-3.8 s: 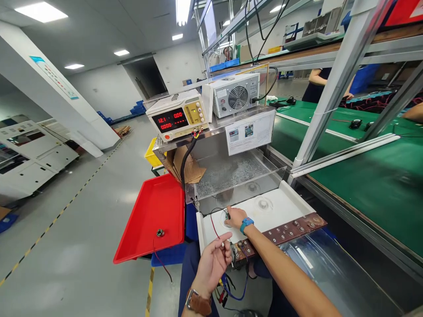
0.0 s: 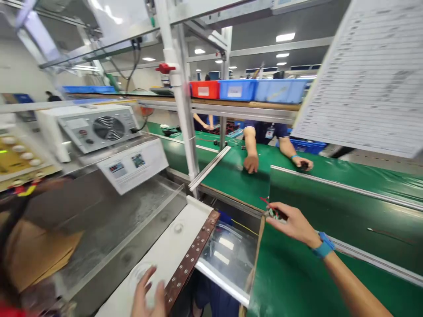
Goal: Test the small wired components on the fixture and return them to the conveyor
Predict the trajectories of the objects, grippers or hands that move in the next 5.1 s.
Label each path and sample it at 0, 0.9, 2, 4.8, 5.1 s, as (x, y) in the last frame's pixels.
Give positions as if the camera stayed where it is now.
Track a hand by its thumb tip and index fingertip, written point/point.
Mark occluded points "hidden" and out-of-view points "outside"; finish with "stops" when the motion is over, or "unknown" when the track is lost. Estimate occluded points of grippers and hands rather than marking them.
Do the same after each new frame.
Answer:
small round component with red and black wires: (276, 213) (132, 287) (136, 281) (250, 175) (250, 175)
small round component with red and black wires: hidden hidden hidden (333, 210) (267, 215)
left hand: (161, 277)/(154, 266) outside (152, 296)/(156, 298) unknown
right hand: (268, 219)/(267, 210) (131, 298)/(141, 276) (136, 291)/(137, 277) (326, 208)/(326, 203) (261, 218)/(257, 210)

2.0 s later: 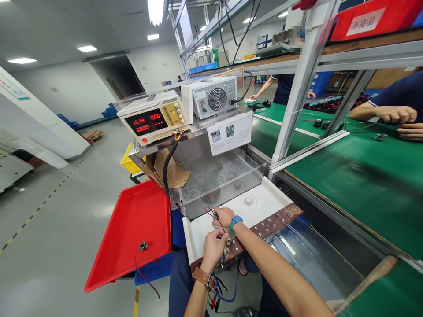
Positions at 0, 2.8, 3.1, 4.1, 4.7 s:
small round component with red and black wires: (215, 216) (385, 181) stops
small round component with red and black wires: hidden outside outside (213, 219) (214, 215)
right hand: (215, 222)/(216, 214) outside outside/(421, 243) (212, 223)/(215, 216) (214, 221)/(216, 214)

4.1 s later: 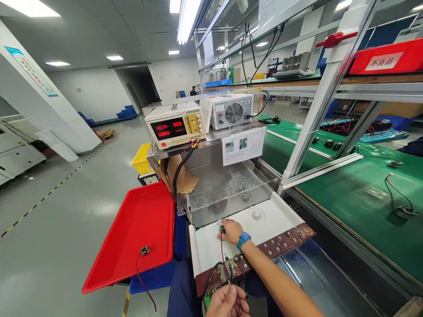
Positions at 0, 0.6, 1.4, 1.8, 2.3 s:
left hand: (233, 285)/(243, 297) (233, 238)/(230, 239) (236, 248)/(237, 247) (235, 249)/(236, 248) (233, 252)/(234, 249)

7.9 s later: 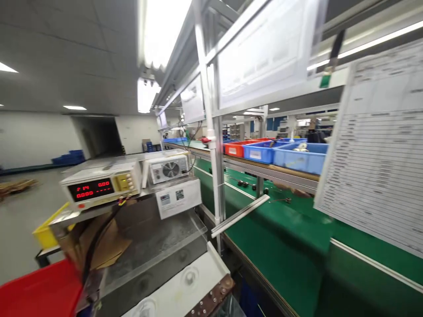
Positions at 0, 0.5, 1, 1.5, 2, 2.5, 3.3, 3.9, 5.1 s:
small round component with red and black wires: hidden hidden outside outside outside outside (135, 314) (140, 311) (141, 311)

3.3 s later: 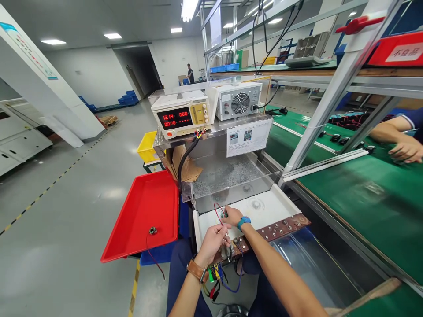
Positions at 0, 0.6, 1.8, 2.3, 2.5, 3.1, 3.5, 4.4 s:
left hand: (229, 225)/(232, 229) (239, 227)/(234, 232) (239, 229)/(237, 235) (238, 231)/(236, 235) (238, 231)/(235, 236) stops

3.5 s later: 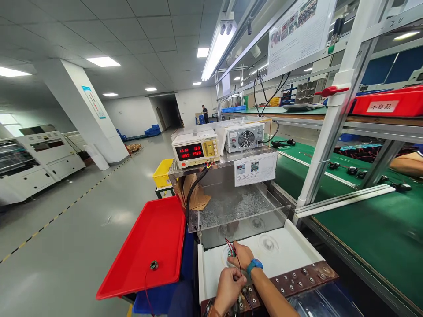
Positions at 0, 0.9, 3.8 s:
right hand: (231, 258)/(233, 251) (231, 257)/(233, 250) (248, 283)/(244, 280)

